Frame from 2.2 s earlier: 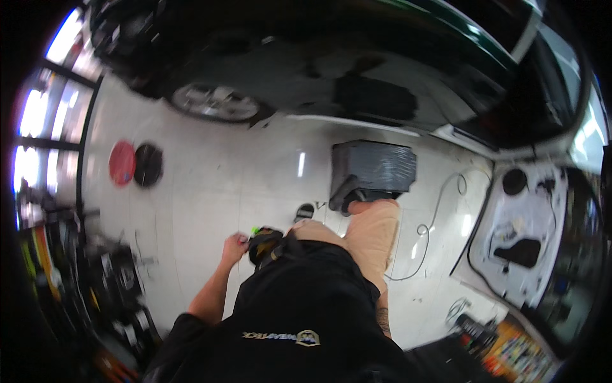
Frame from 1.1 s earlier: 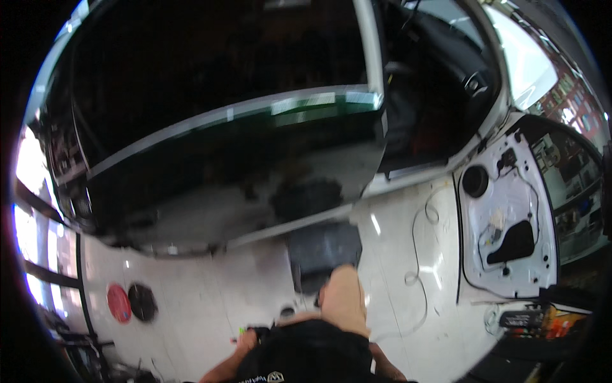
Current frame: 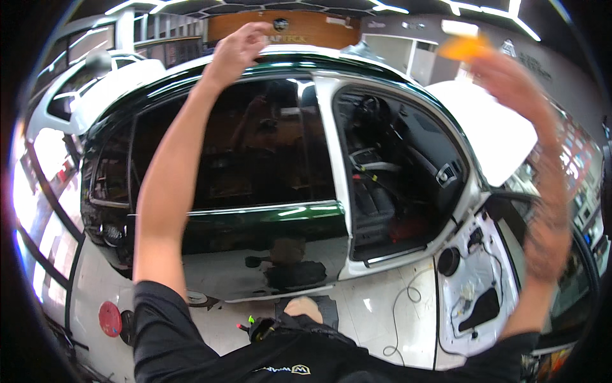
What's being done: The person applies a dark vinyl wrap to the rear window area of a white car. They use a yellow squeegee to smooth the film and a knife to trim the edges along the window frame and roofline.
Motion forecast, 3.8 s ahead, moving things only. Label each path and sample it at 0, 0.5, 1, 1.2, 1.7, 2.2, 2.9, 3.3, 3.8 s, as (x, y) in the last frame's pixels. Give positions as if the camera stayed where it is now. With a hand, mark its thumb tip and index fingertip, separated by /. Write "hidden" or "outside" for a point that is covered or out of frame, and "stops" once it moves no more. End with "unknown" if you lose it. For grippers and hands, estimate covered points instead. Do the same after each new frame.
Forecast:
yellow squeegee: (466, 49) (420, 332) (389, 376) (388, 369) (418, 283) (390, 121) (389, 78) stops
left hand: (260, 44)/(265, 32) (277, 306)/(279, 304) (260, 330)/(263, 328) (268, 314)/(272, 311) (307, 155)/(310, 152) (335, 60)/(338, 52) (344, 66)/(342, 62) (325, 70)/(325, 65) (325, 65)/(330, 63)
right hand: (409, 97)/(409, 99) (385, 331)/(389, 328) (385, 379)/(385, 381) (386, 373)/(387, 372) (424, 290)/(425, 291) (396, 129)/(392, 123) (391, 86)/(392, 83) (388, 81)/(388, 84) (384, 77)/(379, 77)

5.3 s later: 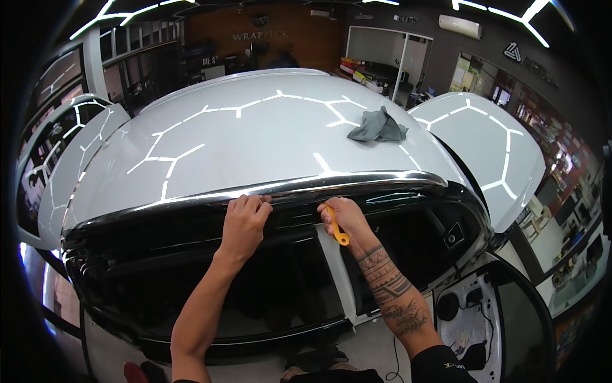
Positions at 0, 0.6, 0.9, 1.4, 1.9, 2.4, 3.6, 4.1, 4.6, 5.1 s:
yellow squeegee: (334, 223) (317, 229) (306, 227) (308, 228) (316, 233) (289, 224) (246, 222) (270, 268) (325, 377) hidden
left hand: (263, 211)/(268, 210) (260, 216)/(268, 206) (243, 211)/(244, 203) (224, 213)/(225, 207) (197, 221)/(199, 218) (197, 223)/(199, 215) (185, 229)/(190, 222) (184, 223)/(194, 217) (182, 222)/(185, 214) (163, 225)/(164, 223)
right hand: (327, 197)/(320, 208) (308, 206)/(303, 217) (298, 200)/(291, 211) (299, 202)/(293, 214) (319, 238)/(308, 233) (298, 241)/(292, 229) (246, 225)/(246, 222) (264, 275)/(269, 265) outside/(324, 375) outside

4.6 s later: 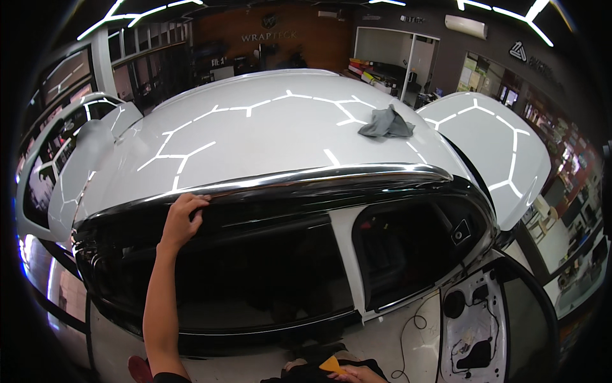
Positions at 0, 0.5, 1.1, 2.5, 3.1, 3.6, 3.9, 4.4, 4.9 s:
yellow squeegee: (334, 367) hidden hidden (253, 225) (240, 227) (221, 235) (213, 239) (195, 240) (185, 242)
left hand: (200, 211)/(204, 204) (181, 215)/(181, 213) (173, 221)/(172, 218) (154, 224)/(151, 215) (147, 220)/(142, 215) (145, 226)/(142, 225) stops
right hand: (338, 379)/(333, 365) (385, 381)/(376, 381) (334, 375)/(330, 377) (257, 233)/(247, 223) (245, 238)/(233, 227) (226, 237)/(214, 226) (216, 239)/(204, 230) (197, 239)/(188, 229) (186, 242)/(177, 233)

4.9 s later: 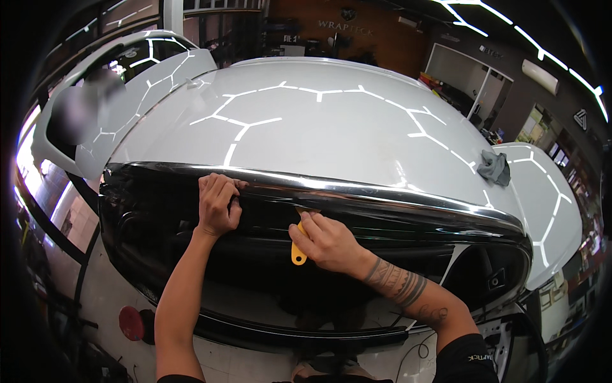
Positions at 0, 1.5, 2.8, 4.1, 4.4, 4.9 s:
yellow squeegee: (299, 241) (273, 233) (278, 233) (267, 223) (247, 220) (221, 211)
left hand: (233, 201)/(233, 197) (193, 191)/(190, 183) (173, 186)/(172, 181) (275, 218)/(271, 207) (254, 202)/(247, 201) (241, 197)/(231, 201)
right hand: (301, 241)/(292, 227) (279, 225)/(273, 216) (285, 221)/(277, 209) (347, 151)/(350, 147) (332, 160)/(338, 157) (322, 166)/(330, 166)

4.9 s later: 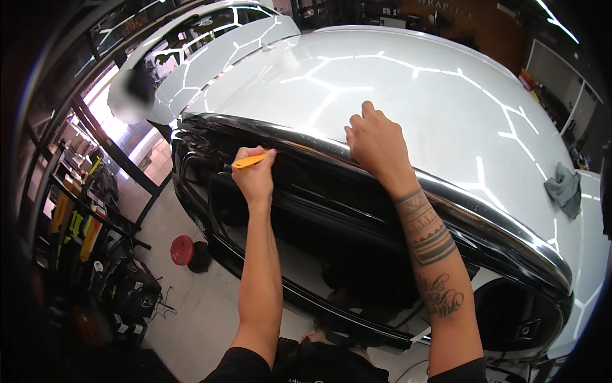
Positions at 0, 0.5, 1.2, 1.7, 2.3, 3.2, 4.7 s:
yellow squeegee: (251, 160) (224, 152) (214, 145) (194, 134) (192, 131) (224, 142) outside
left hand: (272, 151)/(263, 153) (239, 146)/(232, 145) (232, 137)/(224, 140) (211, 130)/(205, 131) (210, 126)/(210, 125) (243, 138)/(244, 137) outside
right hand: (348, 131)/(359, 133) (341, 130)/(353, 132) (345, 131)/(358, 133) (349, 130)/(363, 131) (362, 129)/(375, 130) (338, 131)/(343, 133) (407, 127)/(410, 116)

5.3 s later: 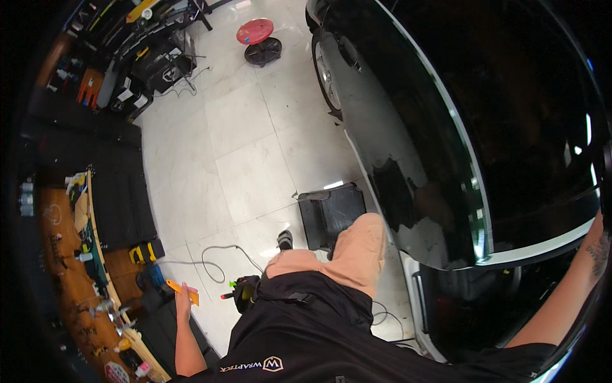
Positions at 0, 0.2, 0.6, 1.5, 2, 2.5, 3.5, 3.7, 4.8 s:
yellow squeegee: (183, 292) (202, 261) (209, 330) (188, 221) (194, 218) (177, 132) hidden hidden hidden
left hand: (182, 281)/(193, 291) (203, 251)/(211, 260) (225, 311)/(234, 318) (190, 213)/(198, 223) (196, 208)/(204, 218) (182, 123)/(187, 126) unknown

